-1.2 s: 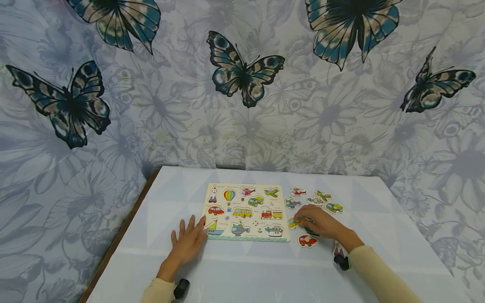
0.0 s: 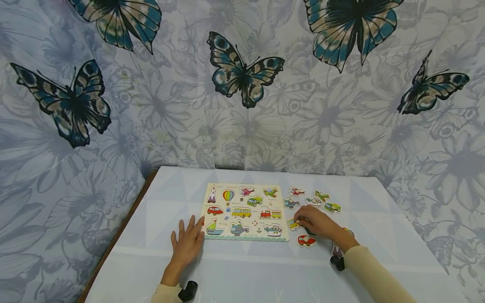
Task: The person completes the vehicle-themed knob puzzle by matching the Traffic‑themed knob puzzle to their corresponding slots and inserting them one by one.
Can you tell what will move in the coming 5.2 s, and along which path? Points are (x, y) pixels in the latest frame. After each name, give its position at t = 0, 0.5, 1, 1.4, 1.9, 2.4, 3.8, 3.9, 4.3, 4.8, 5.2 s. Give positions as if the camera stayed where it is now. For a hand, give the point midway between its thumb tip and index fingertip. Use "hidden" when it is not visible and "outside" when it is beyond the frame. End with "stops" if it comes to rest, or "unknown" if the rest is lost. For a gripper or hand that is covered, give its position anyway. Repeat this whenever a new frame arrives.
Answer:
yellow bus puzzle piece: (296, 223) (296, 221) (292, 218) (280, 215) (270, 216) (257, 214) (241, 213) stops
right hand: (297, 224) (296, 223) (293, 217) (283, 214) (271, 213) (255, 212) (239, 215) (239, 214) (247, 209) (270, 209) (293, 214)

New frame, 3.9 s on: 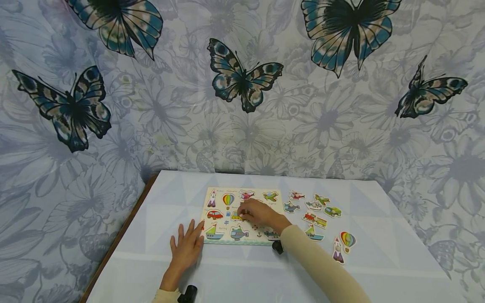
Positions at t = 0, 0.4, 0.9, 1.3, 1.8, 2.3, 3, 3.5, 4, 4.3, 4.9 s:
sailboat puzzle piece: (313, 232) (313, 232) (313, 232) (313, 232) (313, 232) (313, 232) (314, 234) (313, 233) (312, 233) (308, 229) (290, 220)
right hand: (239, 218) (247, 212) (270, 213) (293, 218) (306, 223) (317, 230) (315, 233) (312, 234) (312, 232) (307, 229) (287, 220)

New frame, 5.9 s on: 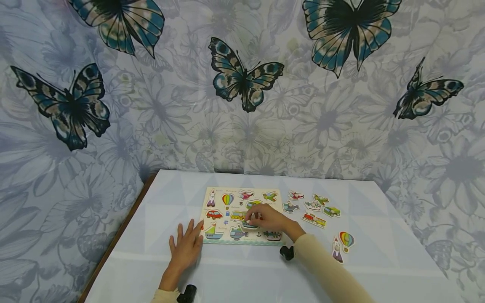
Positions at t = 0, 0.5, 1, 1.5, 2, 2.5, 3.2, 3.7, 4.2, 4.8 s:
sailboat puzzle piece: (250, 222) (230, 227) (218, 230) (215, 232) stops
right hand: (246, 224) (225, 227) (214, 232) (210, 235) (208, 235) (211, 232) (234, 219) (260, 210) (280, 206) (301, 204)

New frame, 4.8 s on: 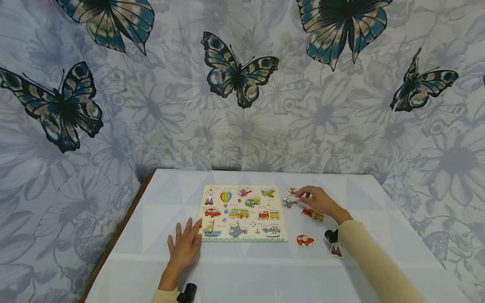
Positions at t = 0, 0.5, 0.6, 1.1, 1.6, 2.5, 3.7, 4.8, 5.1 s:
white ship puzzle piece: (312, 200) (312, 200) (312, 200) (312, 201) (312, 201) (303, 201) (279, 221) (271, 230) (272, 231)
right hand: (299, 200) (311, 200) (312, 200) (313, 203) (311, 203) (303, 202) (279, 224) (270, 235) (270, 235)

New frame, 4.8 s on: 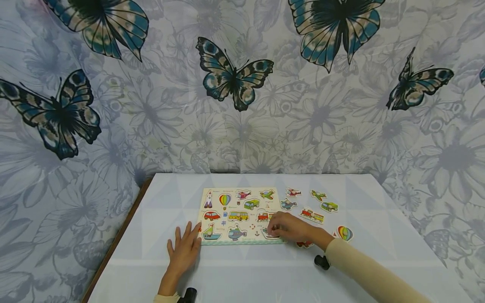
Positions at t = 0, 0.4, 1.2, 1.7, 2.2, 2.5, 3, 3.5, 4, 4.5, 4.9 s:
right hand: (269, 237) (269, 237) (268, 238) (272, 233) (282, 218) (288, 205) (291, 202) (289, 203) (288, 204) (287, 203) (281, 205)

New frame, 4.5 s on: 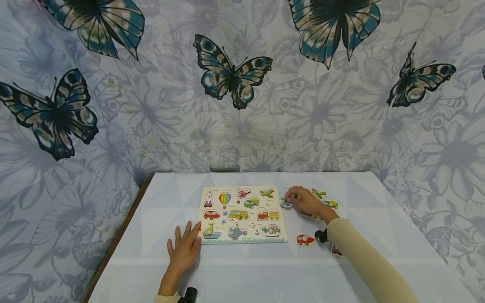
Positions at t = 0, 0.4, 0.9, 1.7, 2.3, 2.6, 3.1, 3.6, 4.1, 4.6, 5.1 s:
gray-blue submarine puzzle piece: (286, 202) (281, 204) (268, 209) (245, 223) (237, 231) stops
right hand: (287, 201) (281, 203) (267, 209) (244, 222) (234, 232) (234, 233) (233, 232) (256, 214) (286, 206) (313, 207) (313, 212)

